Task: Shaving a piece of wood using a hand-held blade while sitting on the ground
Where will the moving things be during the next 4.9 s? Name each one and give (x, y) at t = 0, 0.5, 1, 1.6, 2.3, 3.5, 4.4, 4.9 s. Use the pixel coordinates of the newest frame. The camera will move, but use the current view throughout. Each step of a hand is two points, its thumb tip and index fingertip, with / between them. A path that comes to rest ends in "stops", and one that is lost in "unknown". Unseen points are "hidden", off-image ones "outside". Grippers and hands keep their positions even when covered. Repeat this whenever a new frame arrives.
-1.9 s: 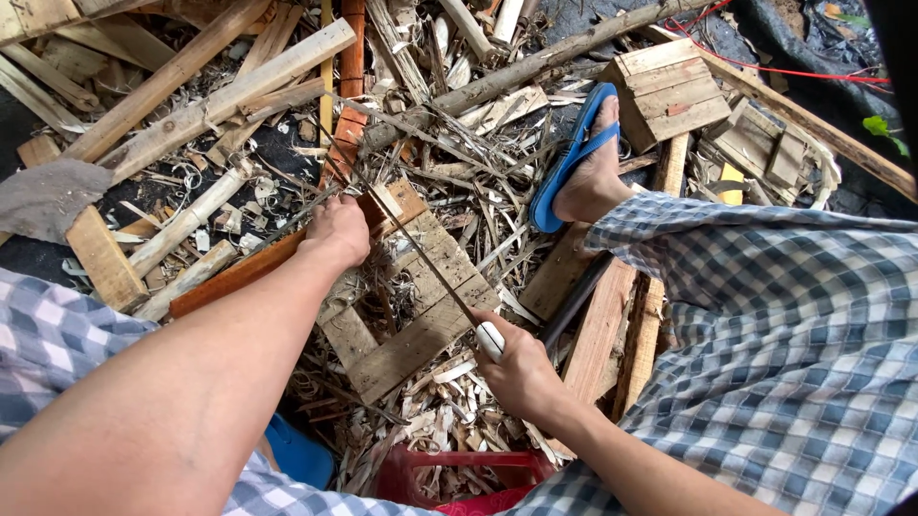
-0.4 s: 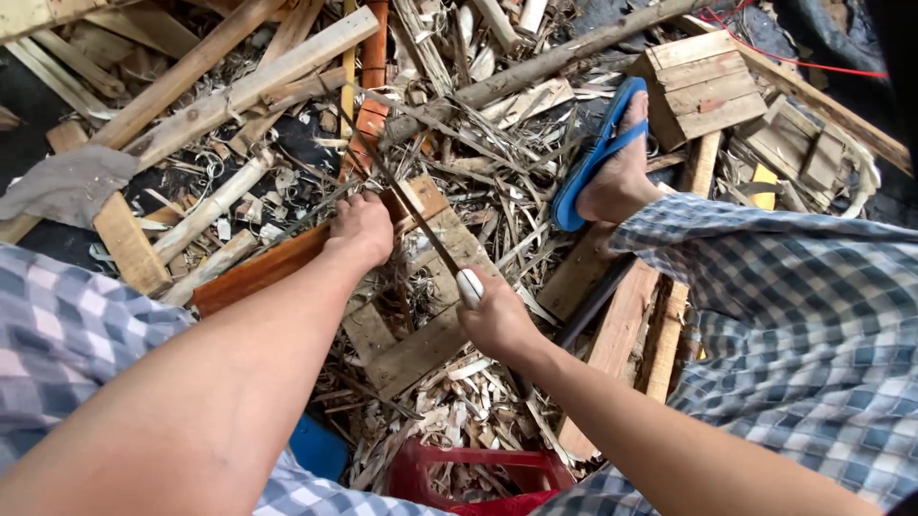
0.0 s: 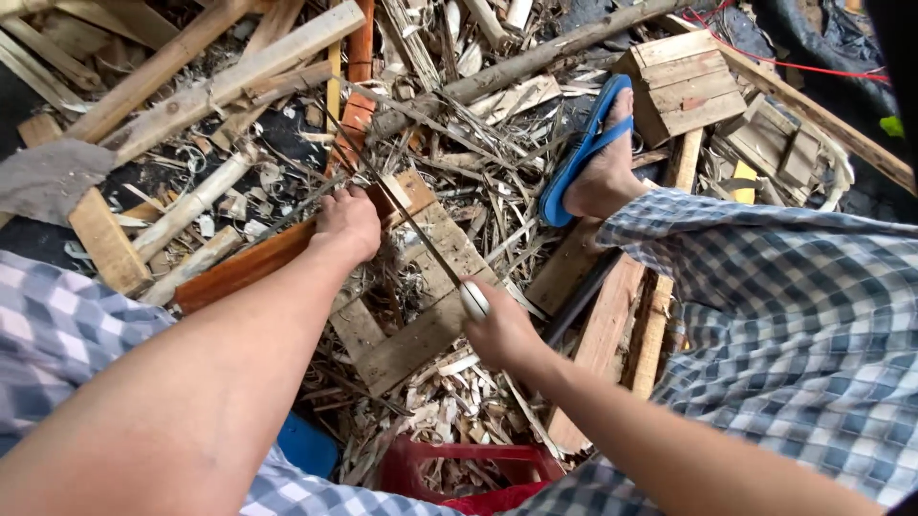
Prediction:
hand saw with white handle: (407, 216) (418, 227) (428, 245) (439, 240) (450, 230) (439, 215) (431, 230) (433, 238)
reddish-orange wooden plank: (281, 249) (287, 247) (284, 247) (295, 245) (308, 240) (298, 228) (290, 246) (290, 247)
left hand: (362, 218)/(352, 199) (363, 218)/(353, 195) (362, 226)/(357, 202) (367, 235)/(358, 210) (346, 238)/(334, 219) (322, 250)/(330, 240) (383, 245)/(363, 207) (376, 243)/(365, 207)
right hand: (458, 321)/(451, 285) (470, 341)/(458, 299) (488, 353)/(478, 310) (494, 369)/(485, 323) (499, 373)/(483, 333) (493, 368)/(479, 320) stops

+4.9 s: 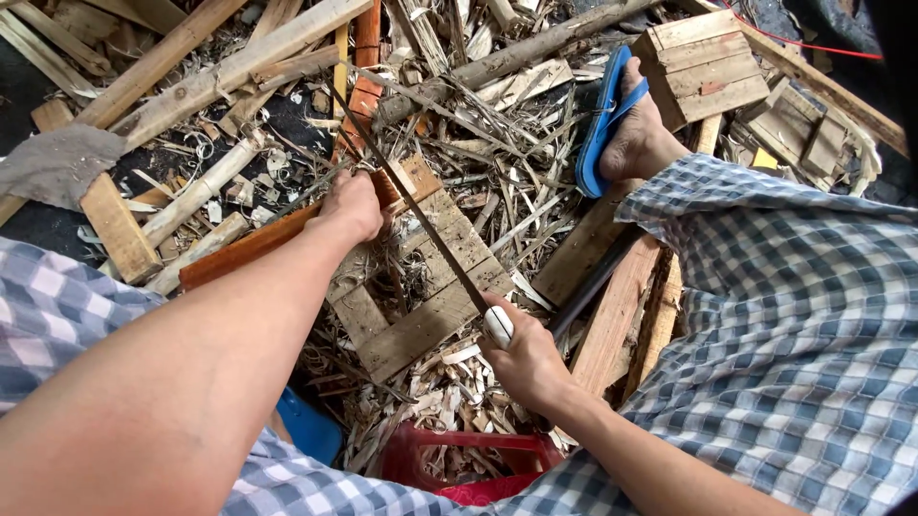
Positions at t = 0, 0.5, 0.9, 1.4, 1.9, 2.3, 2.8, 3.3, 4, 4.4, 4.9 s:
hand saw with white handle: (423, 219) (395, 180) (424, 242) (426, 257) (425, 259) (424, 254) (417, 252) (418, 238) (439, 263) (399, 198) (390, 191)
reddish-orange wooden plank: (287, 232) (294, 236) (284, 242) (277, 241) (276, 245) (274, 243) (270, 243) (281, 238) (287, 239) (298, 241) (301, 251)
right hand: (487, 348)/(472, 301) (460, 303)/(446, 258) (479, 340)/(471, 298) (478, 356)/(467, 301) (476, 358)/(464, 303) (480, 357)/(459, 303) (469, 354)/(450, 294) (474, 338)/(460, 286) (495, 371)/(483, 306) (458, 297)/(443, 250) (447, 298)/(431, 250)

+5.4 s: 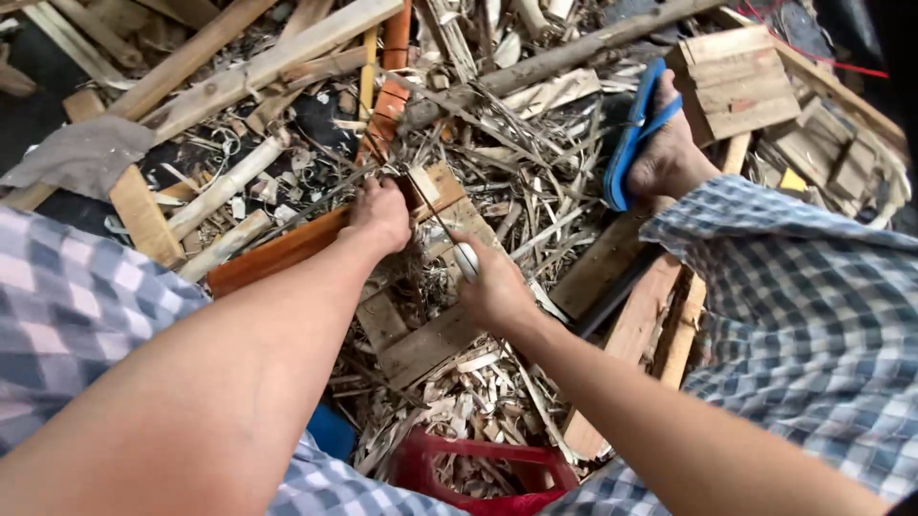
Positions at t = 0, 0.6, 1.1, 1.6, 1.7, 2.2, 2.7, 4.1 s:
hand saw with white handle: (407, 175) (422, 204) (442, 181) (444, 210) (451, 209) (464, 261) (475, 268) (433, 198)
reddish-orange wooden plank: (311, 236) (293, 236) (301, 223) (299, 218) (301, 217) (299, 224) (303, 220) (311, 230)
left hand: (396, 222)/(371, 193) (387, 210)/(373, 195) (397, 223)/(372, 185) (399, 217)/(368, 177) (396, 218)/(367, 182) (373, 218)/(375, 179) (377, 215)/(379, 184) (409, 225)/(385, 189)
right hand: (460, 286)/(448, 240) (480, 314)/(469, 276) (493, 314)/(485, 266) (507, 341)/(487, 283) (512, 339)/(493, 281) (515, 368)/(500, 306) (523, 380)/(511, 308) (482, 312)/(470, 257)

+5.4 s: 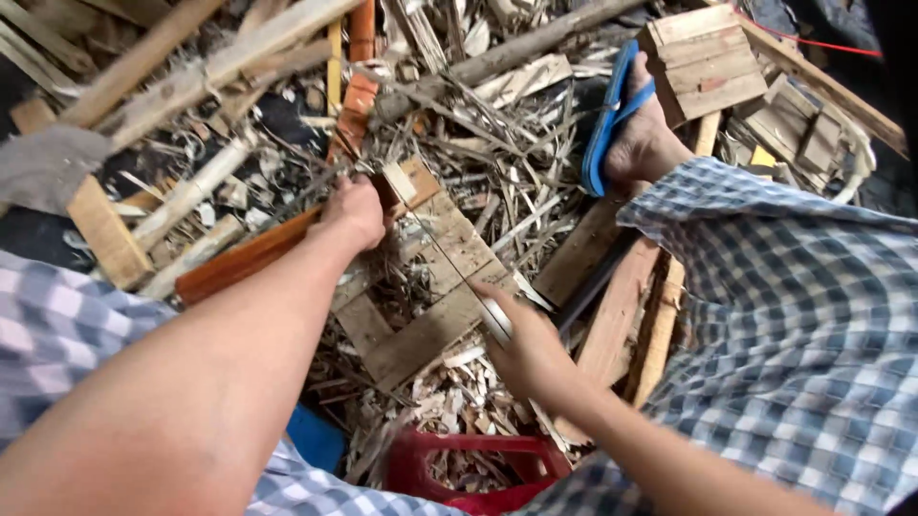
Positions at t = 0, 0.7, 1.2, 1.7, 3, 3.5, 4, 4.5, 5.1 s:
hand saw with white handle: (430, 234) (397, 182) (387, 171) (410, 191) (440, 234) (451, 239) (458, 234) stops
reddish-orange wooden plank: (283, 239) (291, 240) (295, 240) (299, 239) (289, 229) (307, 233) (317, 227) (323, 220) (325, 214)
left hand: (369, 225)/(359, 197) (389, 231)/(362, 191) (386, 238)/(368, 196) (377, 223)/(369, 193) (389, 221)/(369, 163) (356, 229)/(361, 215) (363, 256)/(356, 230) (276, 254)/(263, 216) (202, 276)/(210, 275)
right hand: (487, 337)/(472, 282) (453, 296)/(441, 253) (451, 270)/(439, 232) (475, 297)/(456, 250) (505, 375)/(494, 326) (518, 365)/(509, 320) (528, 363)/(516, 317) stops

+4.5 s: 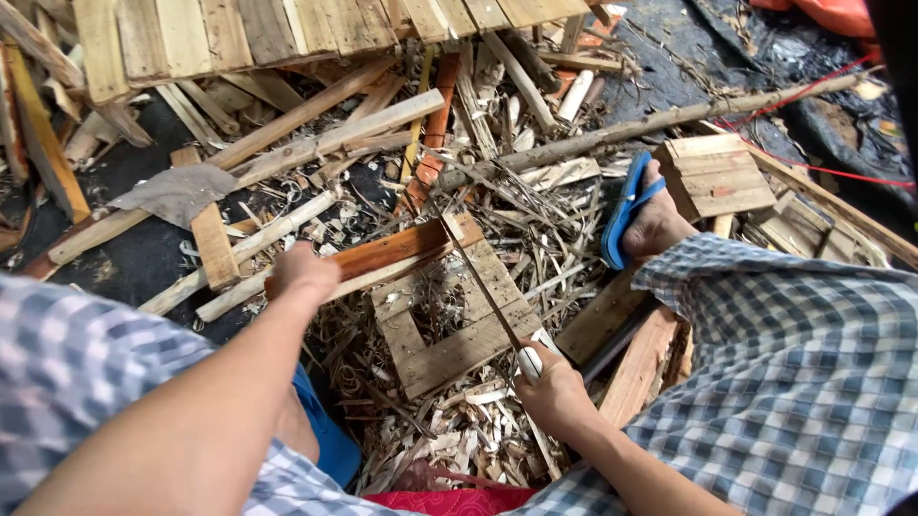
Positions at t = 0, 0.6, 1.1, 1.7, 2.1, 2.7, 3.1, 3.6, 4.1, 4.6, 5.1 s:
reddish-orange wooden plank: (360, 258) (359, 261) (364, 258) (363, 259) (364, 257) (358, 256) (355, 260) (357, 260) (345, 264) stops
left hand: (320, 281)/(313, 251) (252, 303)/(258, 305) (274, 306)/(273, 304) (290, 301)/(279, 307) (287, 303)/(280, 313) (282, 306)/(274, 315) (280, 306)/(273, 308) (280, 306)/(273, 312) (422, 255)/(398, 214) (396, 264)/(405, 240) (411, 259)/(396, 241)
right hand: (526, 388)/(522, 344) (525, 385)/(520, 346) (525, 384)/(518, 344) (527, 387)/(518, 343) (528, 384)/(521, 342) (519, 382)/(511, 343) (524, 384)/(513, 334) (524, 390)/(516, 343) (517, 387)/(509, 344) (514, 378)/(508, 337) (527, 360)/(524, 326)

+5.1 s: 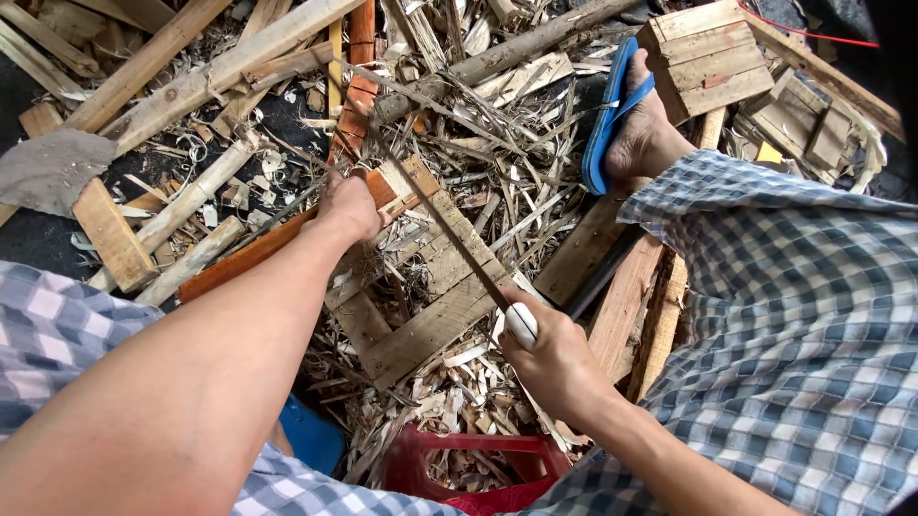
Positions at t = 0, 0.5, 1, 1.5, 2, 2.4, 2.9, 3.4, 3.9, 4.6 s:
hand saw with white handle: (438, 218) (441, 252) (436, 255) (415, 239) (405, 230) (379, 173) (433, 256) (441, 253) (395, 192) (408, 198)
reddish-orange wooden plank: (284, 238) (279, 243) (277, 247) (274, 245) (271, 252) (290, 246) (269, 248) (279, 248) (290, 250) (289, 240)
left hand: (365, 217)/(344, 196) (353, 233)/(353, 190) (375, 230)/(349, 192) (371, 232)/(347, 193) (356, 234)/(346, 197) (371, 232)/(358, 190) (354, 230)/(341, 192) (370, 234)/(350, 194) (386, 232)/(356, 193) (378, 229)/(352, 195)
right hand: (508, 338)/(502, 295) (503, 360)/(489, 308) (495, 364)/(479, 305) (478, 351)/(460, 296) (474, 334)/(454, 282) (460, 290)/(436, 245) (507, 360)/(483, 298) (524, 368)/(492, 302) (482, 300)/(459, 253) (488, 317)/(468, 276)

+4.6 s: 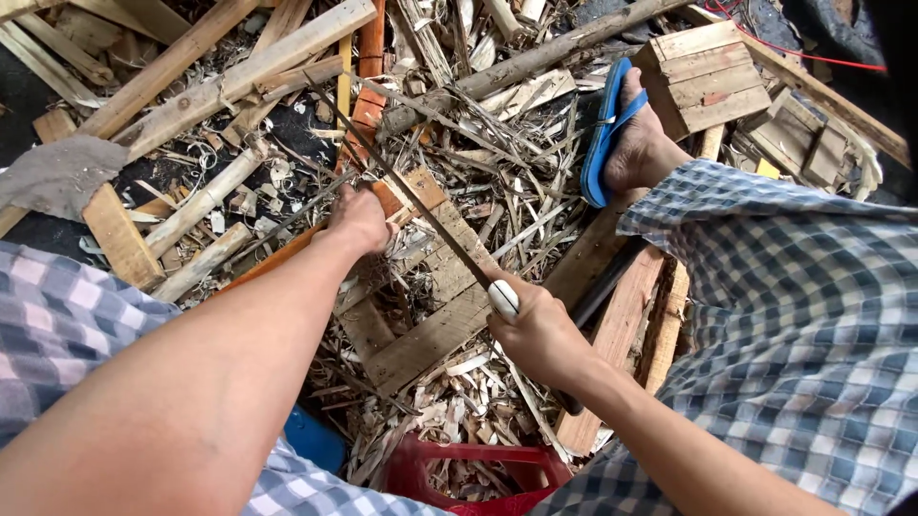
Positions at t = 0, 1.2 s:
hand saw with white handle: (419, 205) (431, 236)
right hand: (496, 321)/(476, 281) (493, 355)/(482, 313)

